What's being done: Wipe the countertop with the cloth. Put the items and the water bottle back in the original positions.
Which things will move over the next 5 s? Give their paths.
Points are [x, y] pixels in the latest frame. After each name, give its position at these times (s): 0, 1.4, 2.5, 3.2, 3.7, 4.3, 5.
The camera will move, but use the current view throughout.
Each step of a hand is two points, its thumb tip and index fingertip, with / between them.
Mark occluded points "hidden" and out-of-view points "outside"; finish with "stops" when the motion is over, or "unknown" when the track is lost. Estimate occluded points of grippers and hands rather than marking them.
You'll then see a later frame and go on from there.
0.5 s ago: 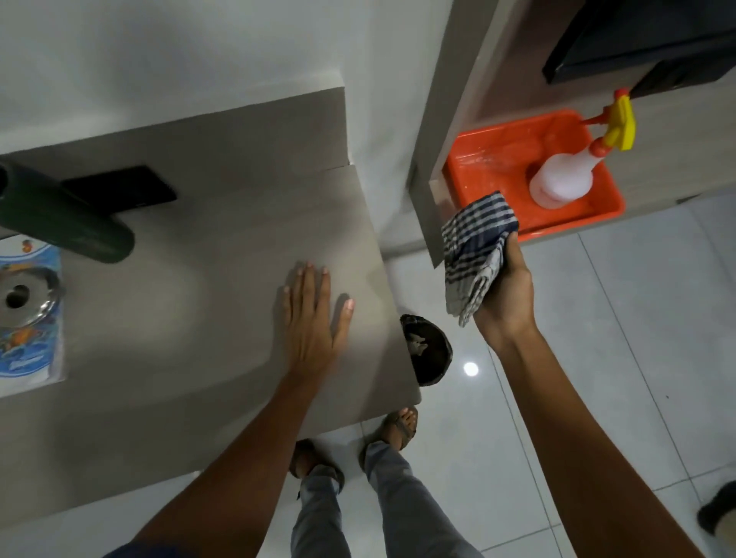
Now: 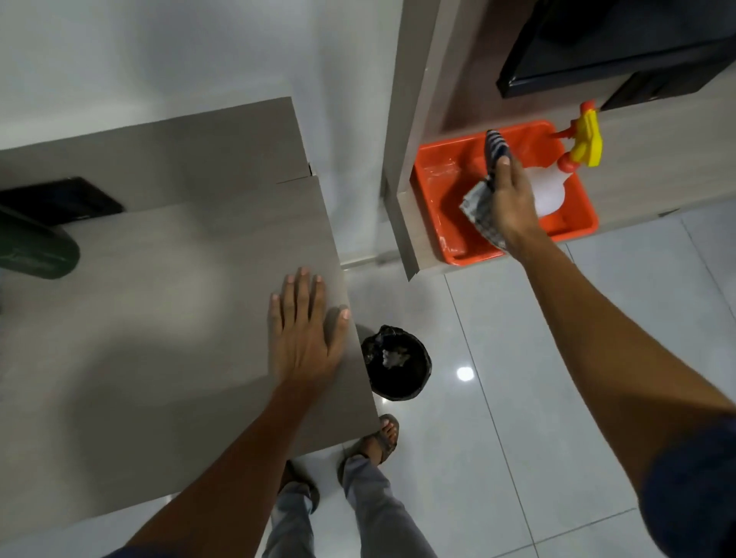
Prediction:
checkered cloth: [486, 198] [464, 205] stops
green water bottle: [29, 246] [29, 246] [29, 246] outside [222, 171] [251, 167] [241, 172]
left hand: [339, 311]/[312, 276] [254, 314]/[228, 278] [64, 380]/[42, 346] [74, 376]/[39, 342] [72, 378]/[41, 343] [68, 378]/[37, 344] outside
right hand: [501, 160]/[495, 155] [342, 238]/[351, 198] outside/[2, 201] outside/[1, 204] [166, 199]/[233, 165] [207, 200]/[270, 165] outside

